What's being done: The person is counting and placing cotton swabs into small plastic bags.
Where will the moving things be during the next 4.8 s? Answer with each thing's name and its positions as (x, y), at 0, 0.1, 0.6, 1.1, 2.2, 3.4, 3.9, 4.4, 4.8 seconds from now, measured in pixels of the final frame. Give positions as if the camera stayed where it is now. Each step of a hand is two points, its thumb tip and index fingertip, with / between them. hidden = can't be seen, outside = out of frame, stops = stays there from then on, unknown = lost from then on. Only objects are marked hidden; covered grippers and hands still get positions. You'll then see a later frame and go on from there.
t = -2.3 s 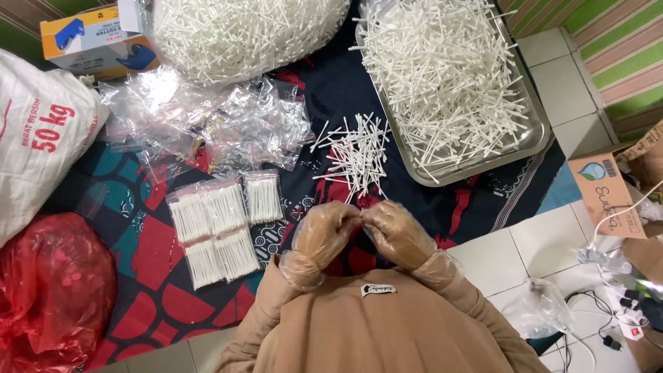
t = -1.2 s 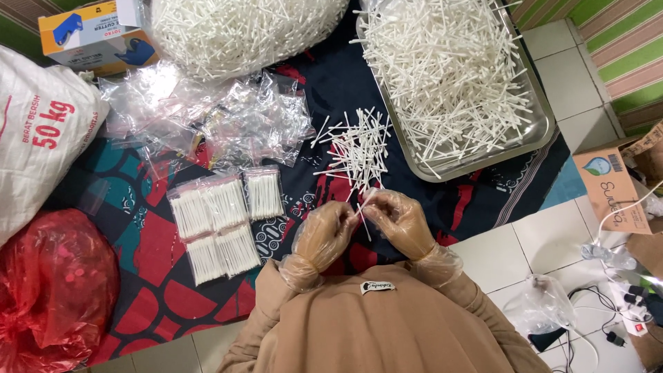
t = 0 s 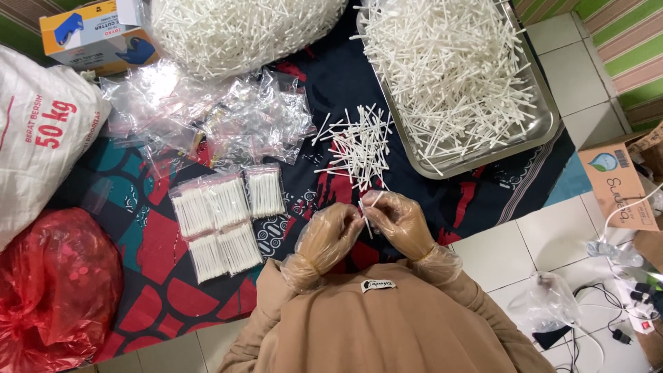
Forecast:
white cotton swab: (375, 201) (376, 201) (366, 213) hidden hidden hidden hidden hidden hidden
white cotton swab: hidden hidden (383, 183) (388, 184) (374, 217) hidden hidden hidden hidden
white cotton swab: hidden hidden hidden hidden hidden (381, 175) (387, 192) (366, 207) (366, 217)
left hand: (360, 223)/(357, 221) (364, 224)/(363, 220) (360, 211)/(357, 206) (377, 191)/(372, 186) (374, 227)/(368, 230) (366, 189)/(359, 198) (372, 209)/(369, 206) (359, 205)/(362, 206) (355, 217)/(351, 223)
right hand: (366, 210)/(363, 205) (367, 207)/(367, 211) (376, 205)/(377, 207) (392, 193)/(397, 193) (374, 204)/(374, 206) (381, 180)/(381, 174) (393, 186)/(397, 190) (365, 220)/(365, 219) (377, 195)/(379, 196)

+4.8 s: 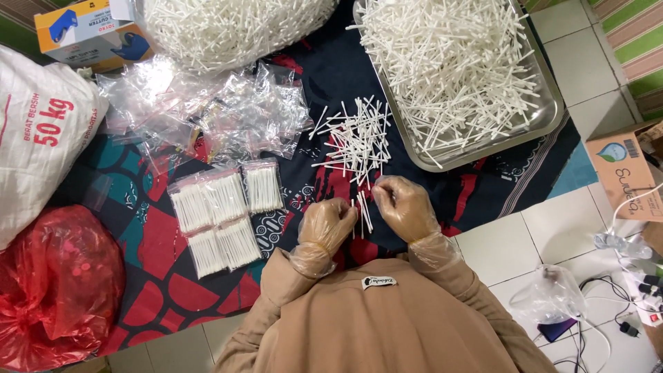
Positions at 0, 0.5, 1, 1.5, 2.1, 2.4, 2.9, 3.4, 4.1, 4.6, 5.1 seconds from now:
white cotton swab: hidden hidden hidden hidden (378, 168) (383, 170) (393, 174) (367, 212) hidden hidden hidden
white cotton swab: hidden hidden hidden hidden hidden hidden hidden hidden (377, 168) (373, 195) (373, 204)
left hand: (353, 213)/(349, 219) (357, 204)/(348, 215) (359, 200)/(359, 206) (357, 207)/(345, 219) (373, 174)/(367, 164) (375, 172)/(367, 164) (382, 175)/(384, 166) (348, 199)/(339, 209) (351, 197)/(350, 195) (368, 200)/(368, 200) (375, 221)/(371, 208)
right hand: (375, 190)/(377, 191) (372, 184)/(376, 185) (365, 213)/(359, 210) (376, 189)/(378, 185) (380, 179)/(388, 181) (390, 182)/(394, 183) (406, 191)/(402, 198) (386, 185)/(387, 175) (381, 173)/(383, 171) (378, 194)/(378, 194) (384, 193)/(386, 198)

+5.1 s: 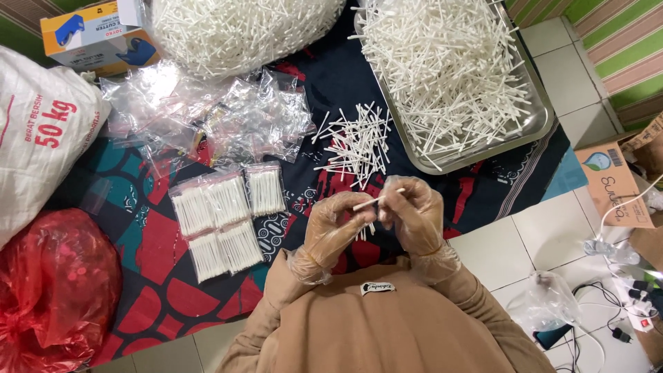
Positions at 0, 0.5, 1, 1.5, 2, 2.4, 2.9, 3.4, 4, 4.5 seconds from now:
white cotton swab: (377, 200) (364, 211) hidden hidden hidden hidden hidden hidden hidden hidden
left hand: (379, 216)/(375, 204) (352, 201)/(349, 212) (349, 186)/(334, 194) (341, 163)/(338, 165) (360, 181)/(364, 180) (350, 213)/(344, 222) (356, 195)/(341, 200) (359, 181)/(352, 178) (355, 210)/(349, 220) (359, 230)/(350, 238)
right hand: (387, 190)/(389, 195) (372, 203)/(368, 195) (366, 160)/(358, 145) (366, 155)/(366, 152) (372, 188)/(372, 184) (362, 215)/(361, 209) (373, 182)/(372, 170) (363, 166)/(370, 168) (359, 230)/(356, 222) (373, 225)/(374, 216)

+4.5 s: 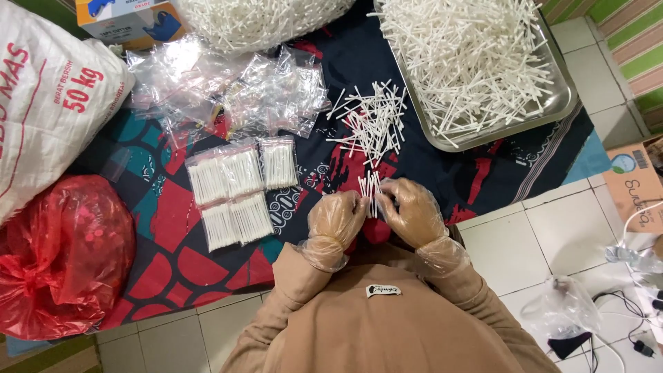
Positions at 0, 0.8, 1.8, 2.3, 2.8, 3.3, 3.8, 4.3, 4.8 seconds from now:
left hand: (364, 202)/(356, 211) (366, 162)/(357, 164) (369, 188)/(367, 193) (361, 196)/(346, 209) (366, 186)/(365, 174) (350, 199)/(348, 205) (367, 193)/(357, 206) (366, 148)/(358, 159) (349, 168)/(342, 173)
right hand: (378, 197)/(380, 189) (377, 161)/(383, 159) (385, 191)/(382, 193) (364, 165)/(371, 166) (377, 190)/(379, 189) (390, 200)/(388, 185) (392, 195)/(383, 178) (387, 180)/(372, 157) (391, 167)/(384, 142)

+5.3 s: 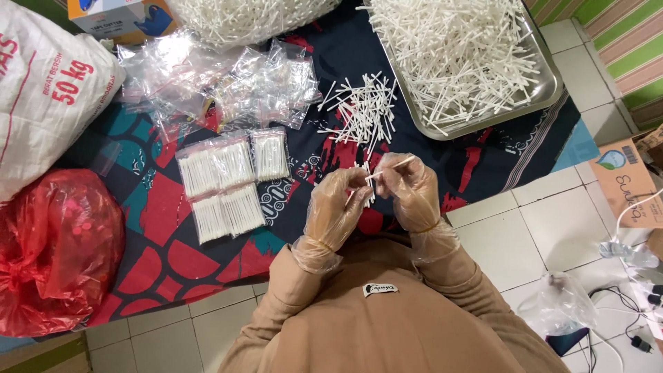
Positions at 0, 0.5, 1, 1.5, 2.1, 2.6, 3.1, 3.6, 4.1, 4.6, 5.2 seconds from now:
white cotton swab: (390, 169) (368, 185) (369, 185) hidden hidden hidden hidden hidden hidden hidden hidden
white cotton swab: hidden hidden hidden hidden (387, 137) (379, 160) (369, 182) hidden hidden hidden hidden
white cotton swab: hidden hidden hidden hidden hidden hidden hidden hidden (382, 144) (380, 165) hidden
left hand: (372, 186)/(366, 180) (355, 188)/(351, 182) (363, 191)/(354, 182) (367, 149)/(362, 152) (366, 153)/(357, 158) (341, 172)/(333, 173) (356, 183)/(346, 192) (361, 144)/(354, 146) (368, 156)/(358, 162) (343, 183)/(337, 179) (320, 124)/(309, 121)
right hand: (383, 170)/(386, 170) (371, 190)/(375, 187) (372, 180)/(372, 171) (382, 154)/(374, 142) (379, 147)/(388, 122) (385, 166)/(384, 163) (375, 185)/(374, 171) (378, 152)/(373, 135) (378, 152)/(379, 140) (381, 180)/(382, 175) (355, 135)/(351, 126)

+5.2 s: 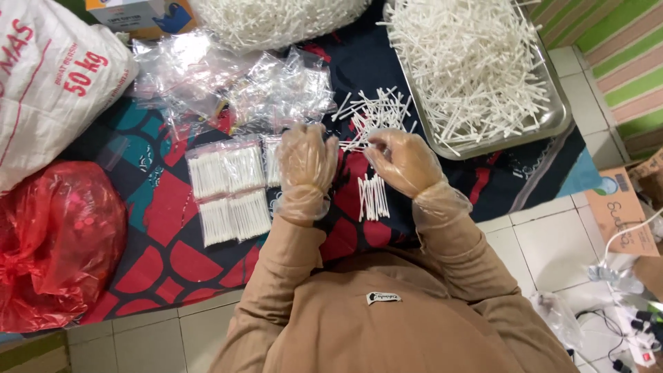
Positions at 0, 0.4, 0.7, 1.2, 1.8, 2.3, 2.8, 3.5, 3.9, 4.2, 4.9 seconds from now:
small clear zip bag: hidden hidden (287, 104) (287, 91) (299, 92) (296, 98) (339, 144) (399, 249) (396, 245) (391, 244) (385, 256)
left hand: (335, 137)/(323, 134) (296, 141)/(276, 128) (300, 131)/(287, 132) (302, 135)/(283, 113) (291, 126)/(286, 109) (287, 108)/(288, 100) (329, 135)/(333, 133) (389, 263)/(401, 233) (396, 233)/(398, 213) (384, 236)/(391, 223) (387, 240)/(397, 226)
right hand: (370, 152)/(367, 143) (312, 141)/(308, 123) (298, 133)/(294, 117) (299, 120)/(291, 110) (307, 124)/(299, 108) (316, 106)/(307, 102) (357, 151)/(357, 148) (417, 238)/(421, 235) (397, 241)/(398, 231) (398, 239)/(401, 238) (392, 249)/(396, 251)

